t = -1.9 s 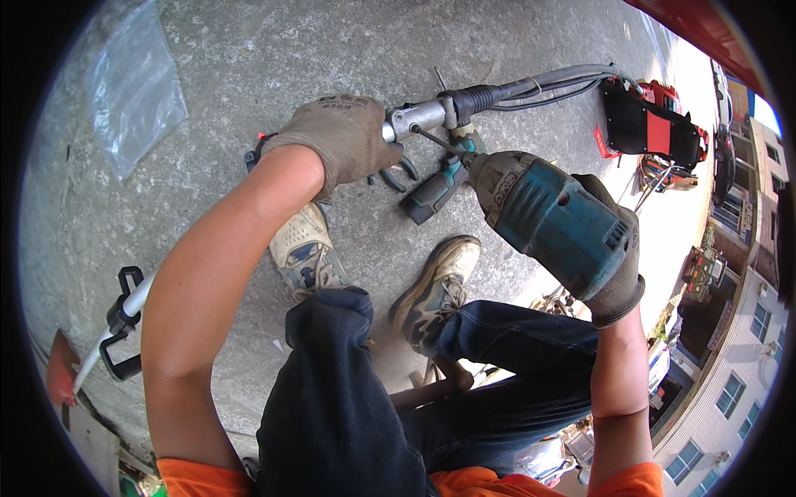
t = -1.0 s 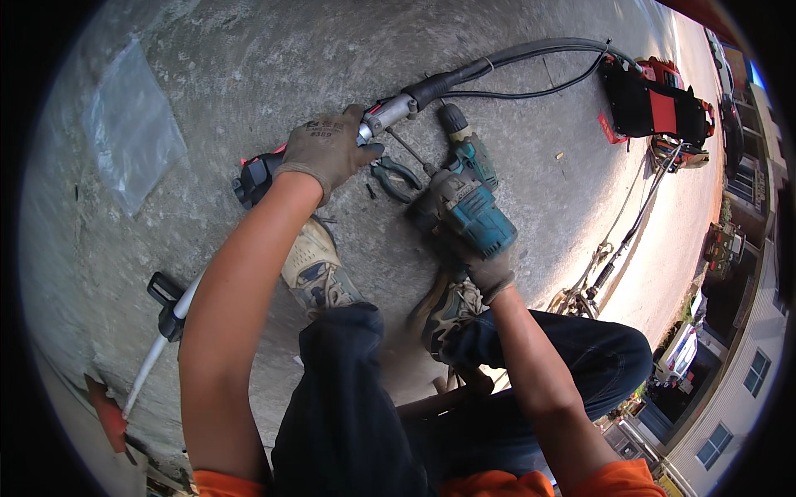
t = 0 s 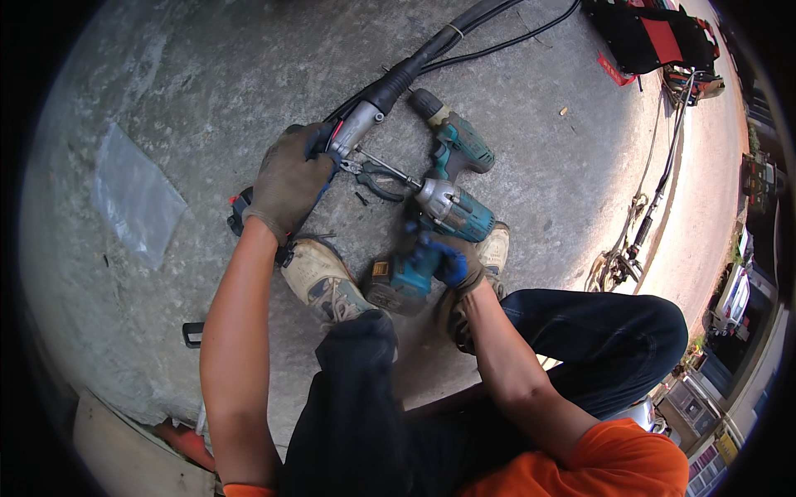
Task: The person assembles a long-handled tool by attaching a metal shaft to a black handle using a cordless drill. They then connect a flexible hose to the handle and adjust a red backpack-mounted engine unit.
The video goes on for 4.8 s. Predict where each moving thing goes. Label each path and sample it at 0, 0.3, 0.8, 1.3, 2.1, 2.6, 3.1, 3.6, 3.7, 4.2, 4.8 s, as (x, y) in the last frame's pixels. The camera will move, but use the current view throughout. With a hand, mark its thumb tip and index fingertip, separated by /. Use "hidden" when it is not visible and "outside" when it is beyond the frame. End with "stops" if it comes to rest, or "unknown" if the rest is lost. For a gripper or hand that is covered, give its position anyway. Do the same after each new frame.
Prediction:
brush cutter metal shaft with black grip: (321, 162) (316, 170) (315, 176) (318, 168) (316, 179) (302, 202) stops
teal impact wrench with silver nose: (438, 230) (440, 233) (438, 239) (454, 251) (458, 241) (466, 245) (453, 251) (451, 252) (449, 252) (450, 249) (437, 248)
small dark screw: (362, 199) (362, 199) (362, 199) (362, 199) (362, 199) (362, 199) (360, 201) (369, 185) (368, 183) (365, 180) (359, 171)
black flexible drive hose: (479, 15) (475, 28) (459, 56) (455, 69) (501, 70) (501, 59) stops
left hand: (326, 152)/(319, 129) (327, 151)/(318, 144) (339, 161)/(340, 130) (357, 183)/(373, 174) (342, 198)/(352, 180) (368, 223)/(363, 214) (366, 197)/(359, 189) (345, 185)/(358, 168) (347, 185)/(360, 170) (351, 184)/(361, 168) (350, 175)/(359, 158)
right hand: (427, 241)/(417, 219) (427, 238)/(412, 225) (422, 247)/(413, 229) (453, 254)/(437, 235) (444, 256)/(432, 228) (457, 256)/(443, 231) (443, 260)/(433, 231) (436, 260)/(428, 234) (435, 259)/(427, 233) (437, 257)/(429, 232) (422, 252)/(415, 229)

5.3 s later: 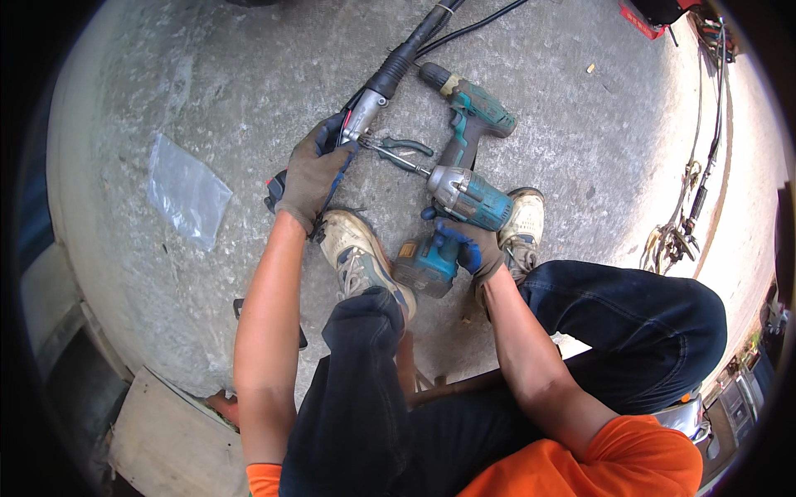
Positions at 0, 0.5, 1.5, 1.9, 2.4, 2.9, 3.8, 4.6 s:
brush cutter metal shaft with black grip: (327, 171) (326, 173) (333, 167) (334, 169) (342, 154) (347, 151) (336, 182) (335, 191)
teal impact wrench with silver nose: (455, 221) (453, 223) (451, 220) (451, 220) (450, 222) (460, 220) (473, 238) (473, 238)
black flexible drive hose: (443, 12) (443, 12) (443, 12) (443, 12) (443, 12) (443, 12) (443, 12) (371, 7)
left hand: (351, 143)/(346, 122) (342, 140)/(343, 123) (351, 146)/(350, 126) (361, 151)/(347, 115) (367, 152)/(371, 126) (377, 153)/(386, 141) (264, 380)/(276, 371) (246, 370)/(246, 362)
right hand: (438, 223)/(434, 200) (435, 223)/(432, 207) (432, 221)/(430, 204) (433, 221)/(430, 202) (435, 222)/(430, 201) (441, 221)/(437, 205) (438, 159)/(454, 141) (394, 148)/(388, 138)

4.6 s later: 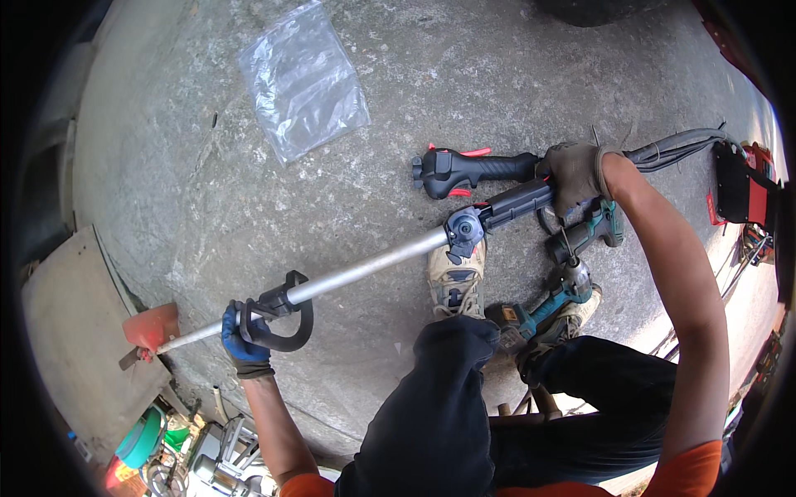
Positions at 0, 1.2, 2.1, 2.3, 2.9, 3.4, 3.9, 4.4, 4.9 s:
brush cutter metal shaft with black grip: (504, 209) (470, 122) (455, 116) (454, 118) (458, 120) (468, 134) (485, 173) (493, 177) (493, 179)
green cordless drill with black chuck: (602, 224) (602, 224) (602, 224) (602, 224) (602, 224) (602, 224) (607, 222) (665, 267) (500, 21)
black flexible drive hose: (672, 144) (657, 112) (668, 113) (668, 114) (669, 116) (671, 118) (667, 136) stops
left hand: (228, 311)/(232, 302) (426, 151)/(381, 128) (450, 104)/(407, 110) (429, 121)/(422, 118) (421, 136)/(410, 136) (426, 153)/(412, 133) (450, 205)/(429, 158) (453, 208)/(428, 161) (464, 209)/(439, 161)
right hand: (564, 209)/(554, 194) (600, 182)/(594, 149) (650, 400)/(668, 344) (654, 395)/(672, 342) (649, 392)/(665, 335) (592, 262)/(600, 262) (586, 224)/(584, 237) (650, 267)/(646, 253) (554, 46)/(546, 32)

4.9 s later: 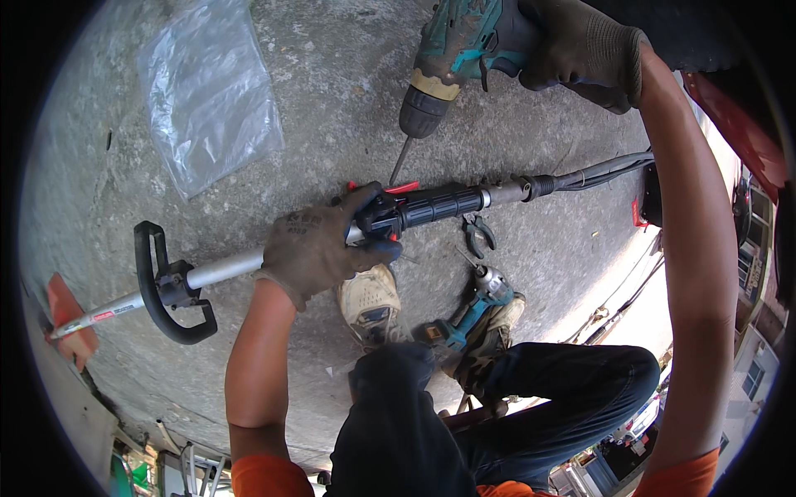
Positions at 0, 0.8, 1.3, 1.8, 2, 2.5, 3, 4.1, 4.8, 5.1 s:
brush cutter metal shaft with black grip: (423, 206) (427, 212) (429, 214) (428, 213) (428, 213) (429, 213) (400, 193) (380, 130) (422, 155) (415, 140)
green cordless drill with black chuck: (473, 37) (391, 41) (383, 44) (376, 46) (374, 49) (371, 52) (384, 24) (401, 49) stops
black flexible drive hose: (607, 168) (607, 168) (603, 173) (602, 171) (601, 171) (601, 172) (614, 154) (626, 138) stops
left hand: (397, 255)/(364, 189) (396, 259)/(363, 198) (396, 266)/(366, 200) (392, 263)/(362, 199) (395, 266)/(364, 200) (388, 264)/(362, 199) (374, 241)/(337, 177) (320, 244)/(276, 181) (139, 309)/(111, 255) (125, 300)/(112, 264)
right hand: (539, 89)/(528, 63) (474, 51)/(459, 27) (427, 63)/(422, 15) (421, 64)/(417, 11) (418, 64)/(414, 10) (411, 64)/(401, 10) (372, 60)/(400, 43) (630, 430)/(650, 397) (668, 408)/(670, 379) (571, 376)/(567, 368)

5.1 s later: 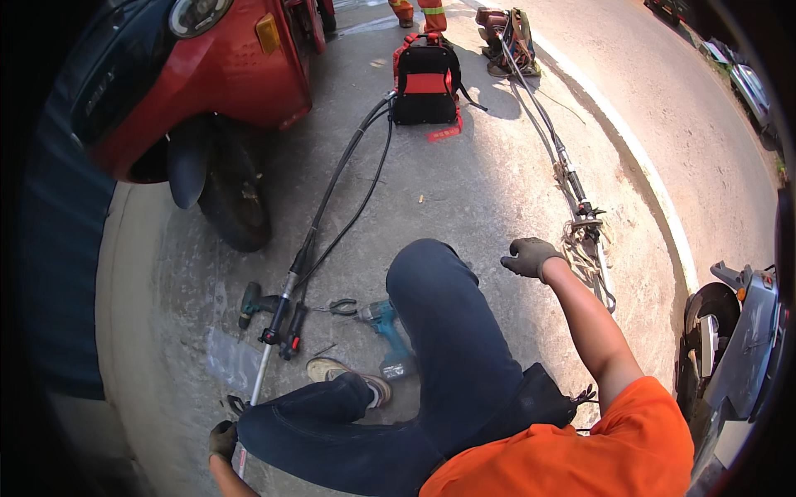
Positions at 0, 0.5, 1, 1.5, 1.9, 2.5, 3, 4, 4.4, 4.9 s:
black flexible drive hose: (338, 168) (338, 168) (338, 168) (338, 168) (338, 168) (338, 168) (338, 168) (342, 169) (341, 167) (332, 191)
left hand: (235, 423)/(231, 421) (229, 413)/(227, 409) (261, 417)/(267, 418) (258, 417)/(262, 419) (288, 435)/(289, 436) (371, 434)/(368, 436) (333, 300)/(327, 305) (338, 269)/(331, 273) (333, 264)/(322, 267) (321, 270)/(322, 262)
right hand: (503, 264)/(516, 260) (513, 352)/(519, 348) (518, 396)/(502, 389) (540, 355)/(530, 352) (522, 318)/(517, 323) (486, 248)/(490, 253) (467, 199)/(477, 204) (334, 186)/(337, 196) (334, 194)/(335, 203) (329, 204)/(335, 208)

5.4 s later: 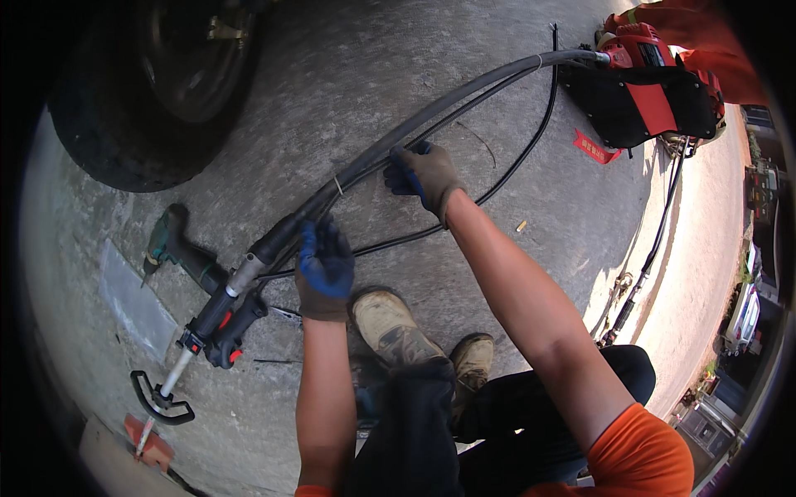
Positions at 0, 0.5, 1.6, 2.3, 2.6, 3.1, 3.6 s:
black flexible drive hose: (392, 139) (402, 141) (422, 130) (450, 106) stops
left hand: (306, 231)/(311, 218) (307, 234)/(309, 223) (309, 227)/(319, 211) (302, 225)/(309, 213) (300, 238)/(313, 222) (182, 406)/(189, 369) unknown
right hand: (391, 148)/(393, 157) (348, 209)/(336, 186) (344, 211)/(331, 174) (496, 97)/(490, 109) (558, 202)/(560, 200) (650, 292)/(647, 279) (673, 213)/(682, 184)

